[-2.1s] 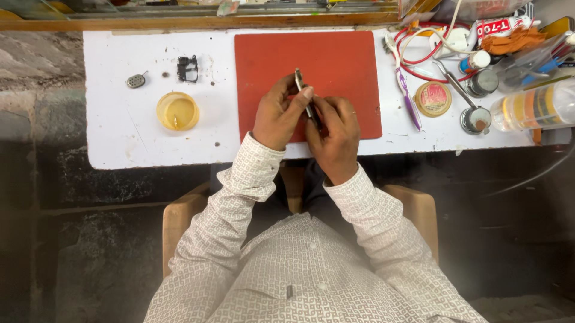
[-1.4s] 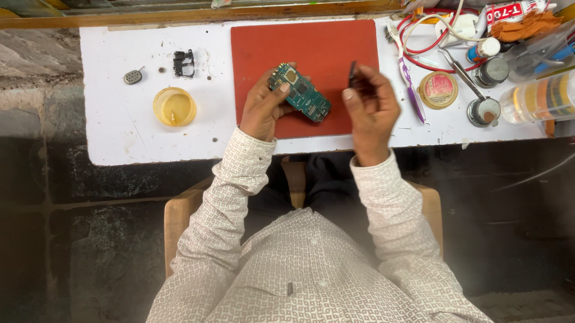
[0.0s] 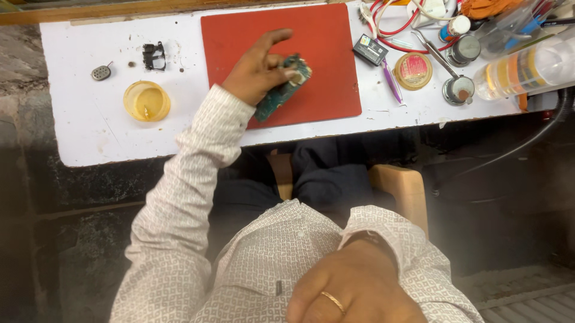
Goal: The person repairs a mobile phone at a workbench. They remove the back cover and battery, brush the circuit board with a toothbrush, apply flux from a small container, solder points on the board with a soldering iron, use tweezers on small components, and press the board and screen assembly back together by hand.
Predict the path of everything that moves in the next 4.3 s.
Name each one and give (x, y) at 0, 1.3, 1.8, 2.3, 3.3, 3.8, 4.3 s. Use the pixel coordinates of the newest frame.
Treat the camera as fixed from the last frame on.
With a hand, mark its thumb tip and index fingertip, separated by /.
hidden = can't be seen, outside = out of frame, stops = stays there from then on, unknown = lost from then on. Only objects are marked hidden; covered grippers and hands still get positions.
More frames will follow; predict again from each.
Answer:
green phone circuit board: (282, 88) (289, 98) stops
left hand: (289, 77)/(288, 44) (272, 120)/(266, 89) (274, 122)/(266, 89) (273, 122)/(266, 88) (274, 121)/(267, 86) (274, 119)/(271, 96) (273, 120)/(270, 96)
right hand: outside (313, 110)/(316, 67) (313, 110)/(315, 75) (314, 111)/(316, 76) (313, 111)/(316, 79) (291, 136)/(295, 104) (324, 107)/(332, 90)

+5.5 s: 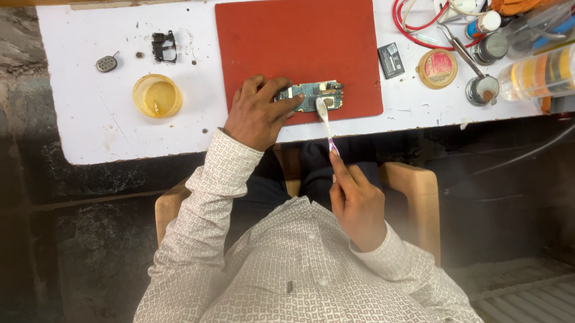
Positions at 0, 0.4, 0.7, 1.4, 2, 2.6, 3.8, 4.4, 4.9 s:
purple and white toothbrush: (332, 144) (321, 149) (320, 133) (320, 124) (342, 144) (426, 56) (401, 47) stops
left hand: (290, 114)/(298, 100) (290, 114)/(299, 100) (291, 112)/(300, 99) (289, 113)/(300, 101) (288, 114)/(300, 98) (289, 120)/(284, 74) stops
right hand: (337, 179)/(333, 153) (326, 180)/(323, 152) (324, 172)/(322, 142) (323, 167)/(323, 136) (351, 160)/(353, 133) (427, 80)/(435, 63) outside (486, 57)/(501, 33) (465, 56)/(495, 34)

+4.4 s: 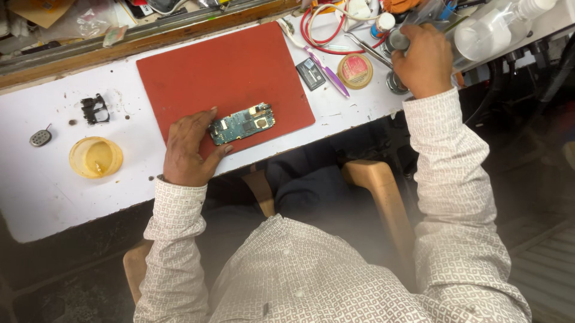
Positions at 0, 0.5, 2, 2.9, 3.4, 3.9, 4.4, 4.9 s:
round metal weight: (400, 41) (395, 40) (210, 125) (211, 125) (210, 124) (208, 126) (213, 125) (202, 121)
left hand: (231, 150)/(214, 109) (232, 149)/(213, 109) (223, 144)/(213, 118) (220, 142)/(212, 111) (216, 142)/(214, 116) (194, 160)/(171, 135) (237, 147)/(218, 109) (217, 134)/(201, 105)
right hand: (398, 51)/(402, 28) (382, 53)/(401, 30) (278, 91)/(276, 80) (269, 128)/(266, 113) (267, 130)/(264, 115) (275, 127)/(275, 91) (272, 132)/(264, 92) (263, 126)/(250, 98)

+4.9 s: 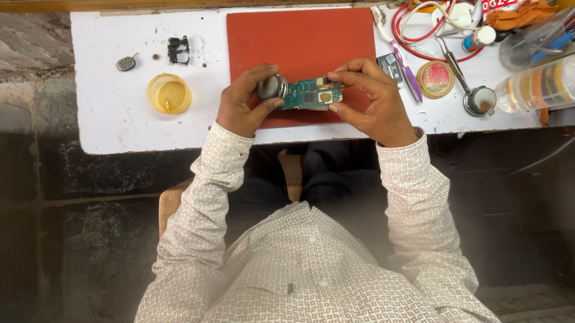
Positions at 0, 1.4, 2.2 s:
green phone circuit board: (308, 93) (305, 91) (261, 108)
round metal weight: (271, 87) (264, 84) (234, 104)
left hand: (280, 104)/(276, 71) (275, 100)/(271, 74) (245, 114)/(242, 93)
right hand: (331, 107)/(329, 76) (333, 105)/(332, 73) (277, 125)/(274, 103)

